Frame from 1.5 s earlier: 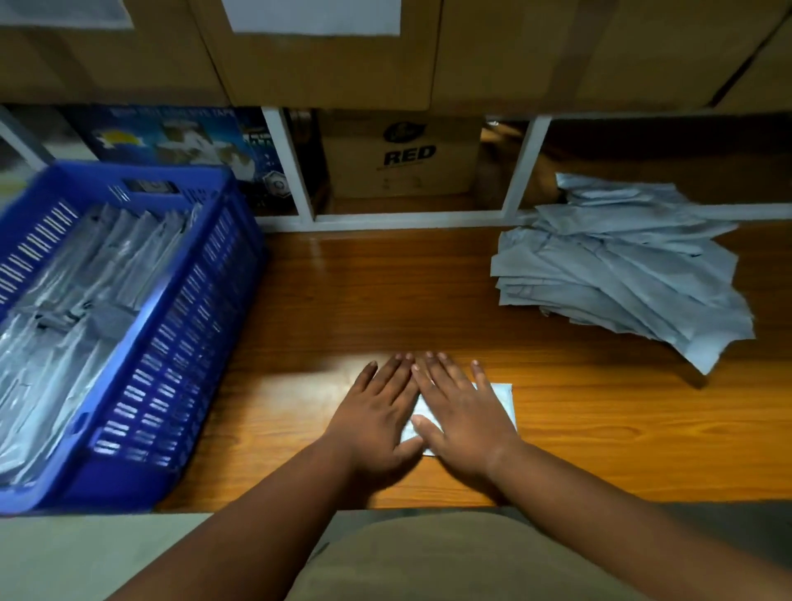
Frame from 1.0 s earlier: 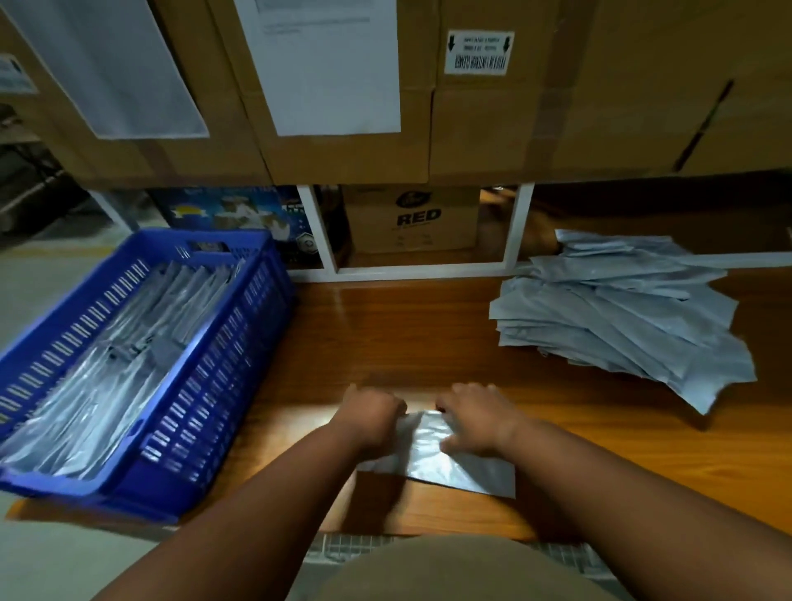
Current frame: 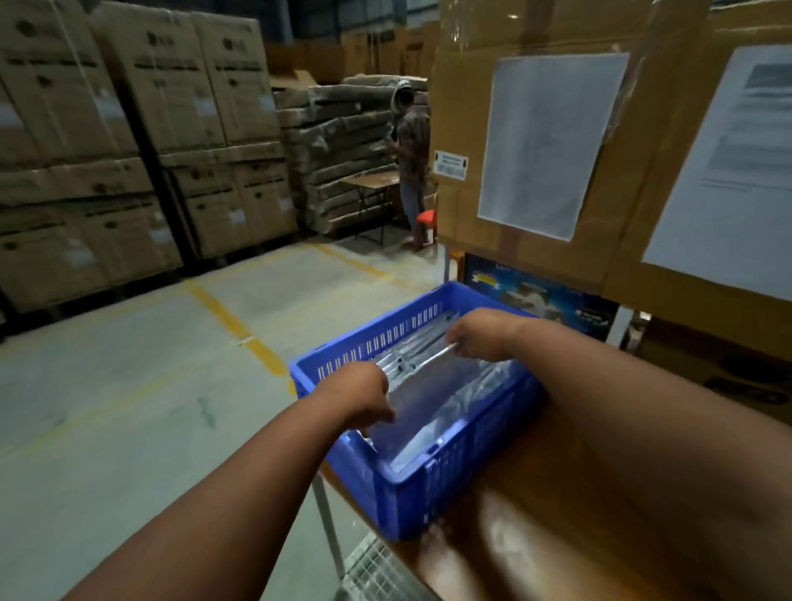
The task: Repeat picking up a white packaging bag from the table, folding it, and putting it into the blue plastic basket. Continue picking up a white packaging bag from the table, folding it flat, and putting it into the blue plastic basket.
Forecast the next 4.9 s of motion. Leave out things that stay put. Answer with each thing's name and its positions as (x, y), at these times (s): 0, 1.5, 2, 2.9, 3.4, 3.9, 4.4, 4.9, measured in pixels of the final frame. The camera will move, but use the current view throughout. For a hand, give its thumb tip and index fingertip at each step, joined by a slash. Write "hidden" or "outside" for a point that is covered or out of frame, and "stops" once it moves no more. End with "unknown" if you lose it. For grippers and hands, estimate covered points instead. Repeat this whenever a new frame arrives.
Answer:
white packaging bag: (423, 393) (434, 431) hidden hidden hidden hidden hidden hidden
left hand: (391, 414)/(370, 406) (465, 406)/(458, 394) (791, 580)/(785, 525) outside outside outside outside outside
right hand: (463, 351)/(457, 355) (475, 391)/(482, 391) (785, 560)/(788, 519) outside outside outside outside outside

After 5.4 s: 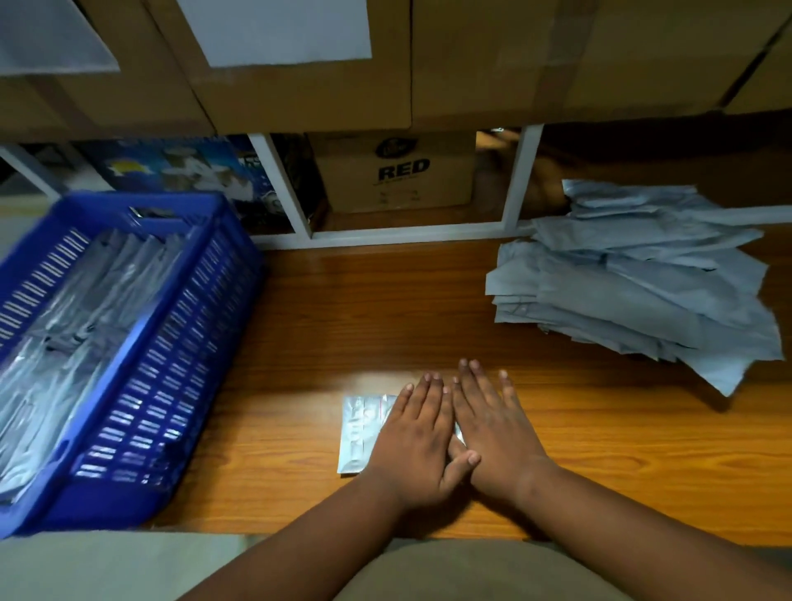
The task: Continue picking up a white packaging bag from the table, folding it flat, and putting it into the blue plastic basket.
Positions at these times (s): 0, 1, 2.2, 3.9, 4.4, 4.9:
white packaging bag: (423, 434) (423, 426) (417, 430) (75, 400) (115, 411) (111, 415)
left hand: (472, 448)/(447, 388) (444, 443)/(417, 379) (402, 426)/(392, 380) (27, 457)/outside (84, 482)/(45, 485) (77, 484)/(45, 486)
right hand: (442, 427)/(451, 375) (418, 430)/(427, 377) (402, 427)/(405, 379) (112, 336)/(115, 331) (148, 365)/(147, 361) (115, 360)/(119, 359)

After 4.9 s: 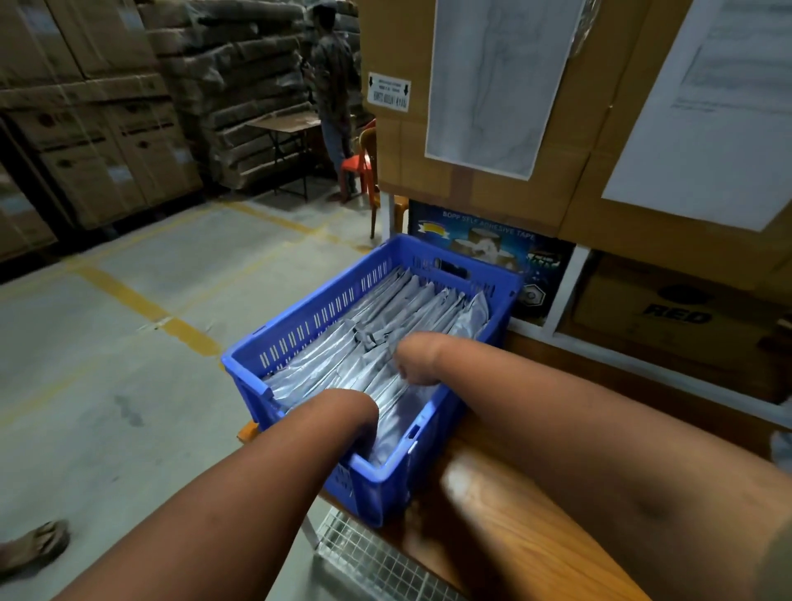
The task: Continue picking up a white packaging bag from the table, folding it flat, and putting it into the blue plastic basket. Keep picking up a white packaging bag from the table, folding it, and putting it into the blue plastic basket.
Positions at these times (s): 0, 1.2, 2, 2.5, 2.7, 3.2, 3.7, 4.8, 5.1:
white packaging bag: hidden outside outside (709, 592) (695, 597) (683, 595) (681, 592) (695, 600) (695, 596)
left hand: (359, 458)/(347, 448) outside outside (642, 589)/(624, 555) outside/(629, 539) (642, 577)/(632, 520) (636, 578)/(635, 517) (697, 593)/(688, 538) (699, 589)/(687, 534)
right hand: (414, 371)/(409, 371) outside outside (666, 600)/(672, 591) outside/(661, 569) (649, 573)/(649, 527) (646, 571)/(646, 521) (709, 592)/(704, 541) (706, 589)/(703, 539)

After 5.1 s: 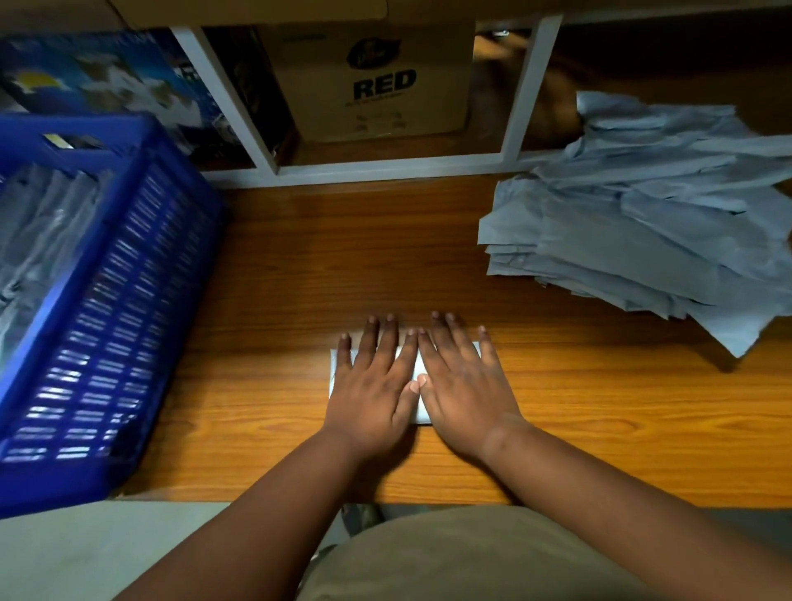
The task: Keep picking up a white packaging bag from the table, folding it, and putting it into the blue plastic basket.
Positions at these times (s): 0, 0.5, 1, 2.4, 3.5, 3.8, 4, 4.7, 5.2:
white packaging bag: (416, 384) (413, 387) (410, 396) (27, 387) (46, 382) (44, 413) (34, 414) (2, 418) (24, 390)
left hand: (415, 379)/(410, 333) (410, 388)/(393, 337) (342, 374)/(333, 363) outside (16, 432)/outside outside outside outside outside
right hand: (423, 374)/(425, 329) (414, 379)/(416, 330) (412, 377)/(413, 347) (70, 331)/(58, 324) (29, 362)/(19, 347) (72, 395)/(95, 375) unknown

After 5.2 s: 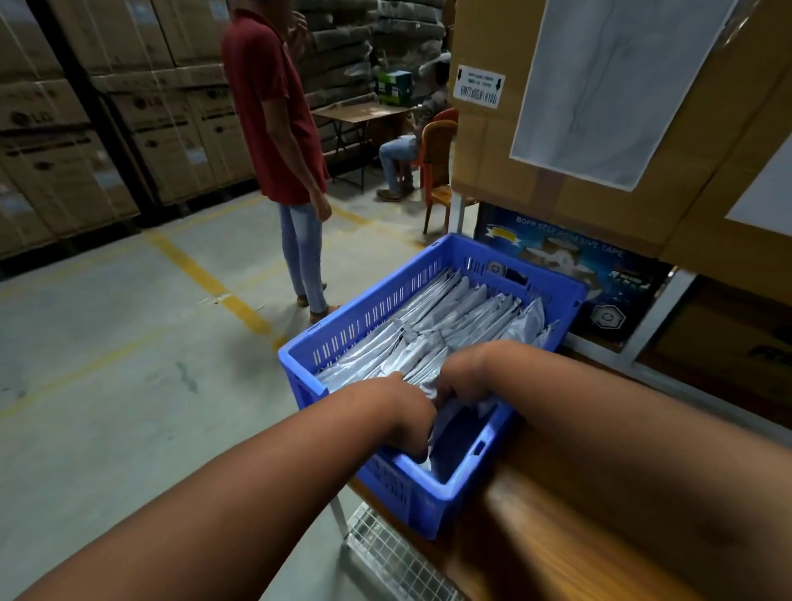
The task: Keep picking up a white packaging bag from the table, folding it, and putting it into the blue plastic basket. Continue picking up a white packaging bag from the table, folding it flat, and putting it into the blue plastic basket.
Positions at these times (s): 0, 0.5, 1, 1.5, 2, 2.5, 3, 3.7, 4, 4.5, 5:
left hand: (422, 451)/(412, 436) (417, 454)/(403, 436) (511, 403)/(514, 375) outside outside outside outside outside outside outside outside
right hand: (470, 400)/(436, 405) (470, 401)/(440, 405) (552, 364)/(536, 347) outside outside outside outside outside outside outside outside

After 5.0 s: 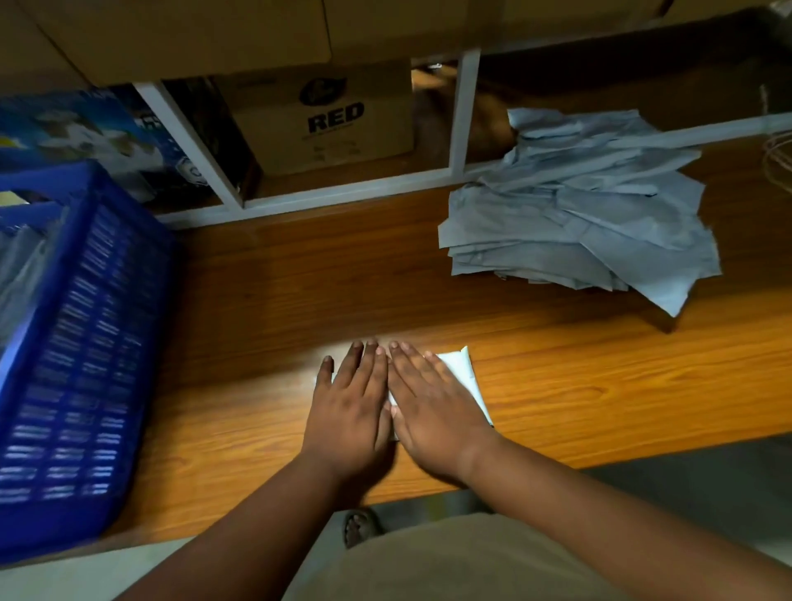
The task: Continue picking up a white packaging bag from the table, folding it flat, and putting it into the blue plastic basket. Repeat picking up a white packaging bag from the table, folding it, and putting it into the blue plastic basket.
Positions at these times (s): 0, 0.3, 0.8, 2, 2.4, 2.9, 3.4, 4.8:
white packaging bag: (406, 397) (404, 396) (396, 399) (200, 350) outside outside (25, 431) hidden
left hand: (386, 405)/(380, 354) (384, 406)/(376, 357) (388, 403)/(371, 355) (155, 379)/(95, 390) outside outside outside (481, 312)/(477, 264)
right hand: (394, 405)/(390, 355) (394, 403)/(392, 353) (404, 398)/(411, 344) (261, 303)/(257, 301) outside outside (51, 382)/(46, 381) (511, 281)/(514, 250)

